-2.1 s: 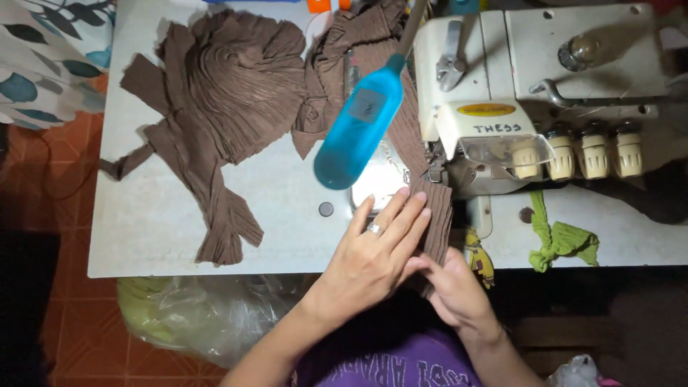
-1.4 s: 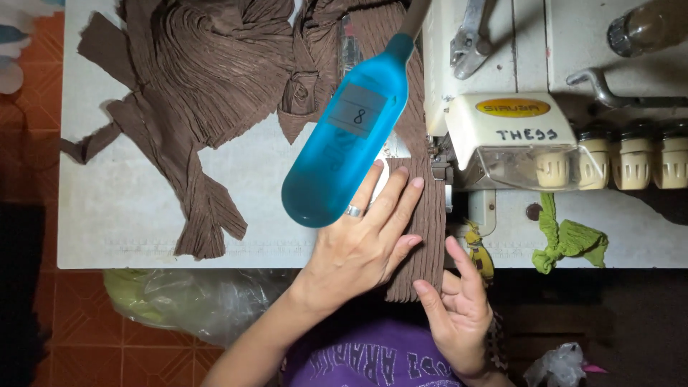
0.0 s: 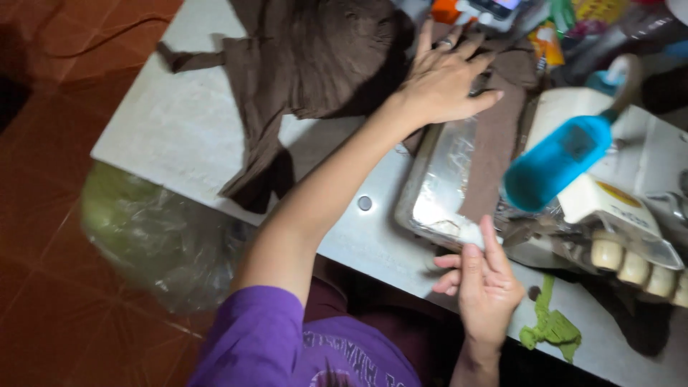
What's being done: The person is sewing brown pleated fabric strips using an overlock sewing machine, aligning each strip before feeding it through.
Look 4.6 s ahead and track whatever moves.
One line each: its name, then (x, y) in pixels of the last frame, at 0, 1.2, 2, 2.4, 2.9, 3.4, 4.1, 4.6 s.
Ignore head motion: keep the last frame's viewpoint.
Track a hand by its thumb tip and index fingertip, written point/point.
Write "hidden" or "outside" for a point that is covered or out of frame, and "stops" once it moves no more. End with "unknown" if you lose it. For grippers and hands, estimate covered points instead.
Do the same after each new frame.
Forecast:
brown pleated fabric strip: hidden (260, 128) (454, 282) (468, 266) (463, 253) (475, 227) (490, 121) (490, 121)
left hand: (499, 94)/(493, 55) (298, 151)/(308, 113) (487, 230)/(477, 224) (515, 204)/(485, 209) (507, 160)/(481, 143) (514, 73)/(509, 77) (421, 23)/(416, 25) (282, 212)/(275, 184)
right hand: (468, 247)/(487, 218) (406, 295)/(414, 262) (425, 320)/(405, 311) (438, 321)/(476, 286) (434, 316)/(462, 289) (459, 269)/(481, 242) (464, 260)/(483, 224) (418, 299)/(416, 269)

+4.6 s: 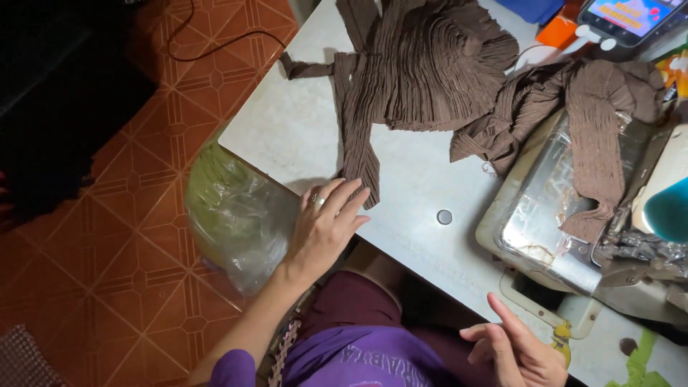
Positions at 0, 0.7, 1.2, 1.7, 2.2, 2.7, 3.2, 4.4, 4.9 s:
brown pleated fabric strip: (359, 151) (379, 167) (397, 154) (403, 164) (395, 162) (550, 261) (551, 300) (550, 283) (564, 269)
left hand: (366, 218)/(366, 192) (402, 155)/(385, 164) (456, 200)/(436, 199) (419, 184)/(422, 186) (431, 186)/(419, 180) outside (600, 275)/(587, 267) (599, 279)/(584, 239) (607, 195)/(633, 161)
right hand: (494, 324)/(496, 294) (445, 268)/(421, 244) (431, 222)/(434, 210) (441, 225)/(448, 216) (471, 322)/(459, 316) outside/(607, 356) (514, 326)/(506, 307) (517, 332)/(549, 316) (551, 296)/(569, 273)

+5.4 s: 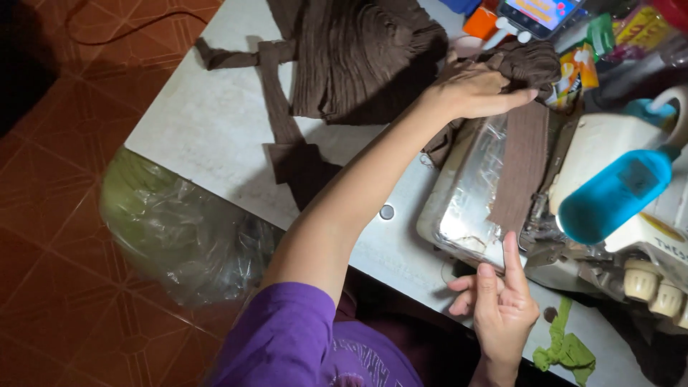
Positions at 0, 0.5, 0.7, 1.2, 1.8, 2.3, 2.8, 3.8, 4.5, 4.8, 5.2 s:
brown pleated fabric strip: (296, 167) (296, 167) (314, 167) (327, 181) (336, 178) (471, 272) (489, 269) (492, 259) (520, 167) (535, 159) (535, 159)
brown pleated fabric strip: (282, 124) (282, 124) (282, 124) (282, 124) (282, 124) (282, 124) (282, 124) (282, 124) (282, 124) (282, 124) (319, 183)
left hand: (537, 92)/(516, 86) (360, 213)/(357, 184) (375, 288)/(360, 228) (345, 218)/(344, 195) (348, 181)/(348, 181) (508, 252)/(526, 258) (536, 233)/(528, 236) (526, 245)/(510, 199) (537, 137)/(544, 87) (432, 129)/(423, 118) (333, 254)/(343, 253)
right hand: (483, 266)/(514, 233) (436, 312)/(443, 279) (426, 310)/(429, 280) (428, 307)/(427, 283) (444, 307)/(445, 284) (455, 298)/(458, 271) (462, 306)/(472, 280) (465, 309)/(492, 285) (497, 267)/(514, 238) (486, 296)/(495, 267) (441, 295)/(437, 273)

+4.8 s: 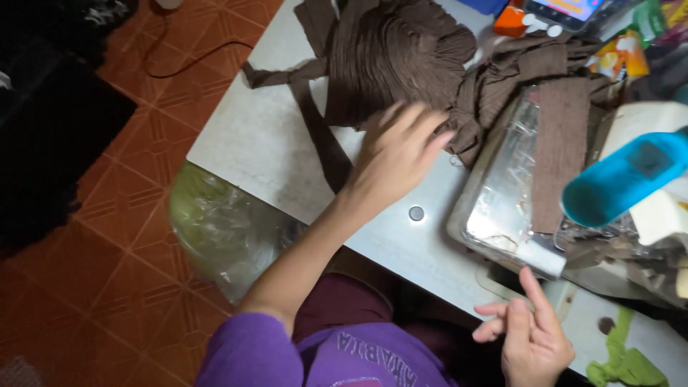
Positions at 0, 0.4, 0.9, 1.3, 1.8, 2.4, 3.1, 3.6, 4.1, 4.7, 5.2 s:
brown pleated fabric strip: (326, 145) (349, 188) (450, 313) (545, 266) (526, 278) (519, 279) (542, 243) (570, 147) stops
small stack of brown fabric strips: hidden hidden hidden hidden hidden hidden hidden hidden (341, 69) (348, 8) (339, 174)
left hand: (452, 131)/(443, 121) (362, 254)/(370, 253) outside outside/(579, 357) (549, 308)/(563, 258) (538, 270)/(549, 228) (564, 166)/(591, 121) (548, 62)/(560, 38) (352, 127)/(349, 79) outside (366, 262)/(353, 219)
right hand: (518, 299)/(529, 269) (469, 296)/(465, 274) (447, 267)/(422, 252) (529, 265)/(502, 244) (493, 317)/(487, 305) (485, 328)/(507, 302) (522, 277)/(532, 254) (513, 277)/(549, 237) (493, 300)/(497, 273) (488, 312)/(488, 288) (454, 316)/(454, 291)

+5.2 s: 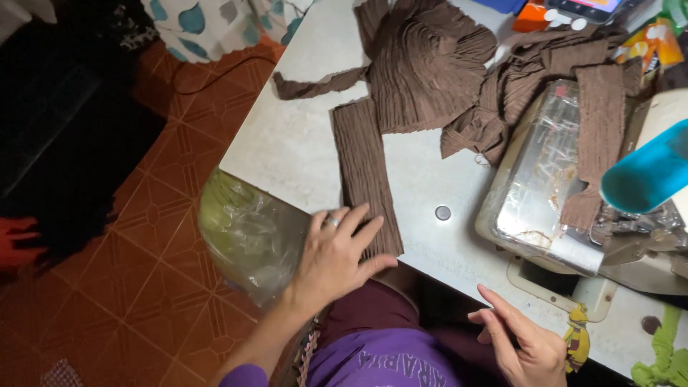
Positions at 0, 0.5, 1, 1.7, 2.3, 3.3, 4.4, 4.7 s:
brown pleated fabric strip: hidden (366, 170) (379, 179) (542, 275) (544, 279) (560, 264) (588, 148) (588, 148)
left hand: (396, 261)/(380, 220) (353, 116)/(345, 114) (378, 121)/(380, 129) (588, 247)/(558, 239) (592, 234)/(573, 231) (589, 247)/(593, 194) (457, 169)/(440, 159) (373, 259)/(372, 253)
right hand: (486, 314)/(485, 289) (498, 327)/(497, 300) (501, 317)/(503, 292) (504, 319)/(514, 299) (510, 321)/(525, 298) (522, 317)/(556, 292) (513, 307)/(518, 268) (494, 318)/(491, 292)

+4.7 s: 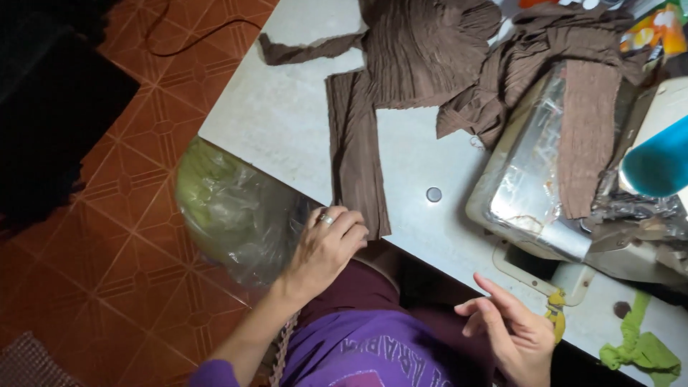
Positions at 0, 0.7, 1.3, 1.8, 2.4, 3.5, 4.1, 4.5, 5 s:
brown pleated fabric strip: (360, 161) (457, 205) (560, 250) (561, 252) (569, 224) (597, 126) stops
brown pleated fabric strip: hidden hidden hidden hidden hidden (359, 149) (360, 157) (425, 188) (518, 256)
left hand: (363, 239)/(362, 233) (557, 311)/(588, 329) (603, 214)/(582, 213) (588, 259)/(592, 235) (597, 197)/(599, 161) (376, 252)/(377, 219) (368, 193)/(376, 202) (491, 276)/(473, 277) (548, 296)/(570, 252)
right hand: (482, 302)/(480, 277) (467, 329)/(496, 285) (507, 293)/(496, 284) (500, 299)/(494, 285) (527, 274)/(558, 253) (479, 276)/(474, 255) (442, 266)/(424, 246) (443, 127)/(431, 123) (507, 289)/(522, 263)

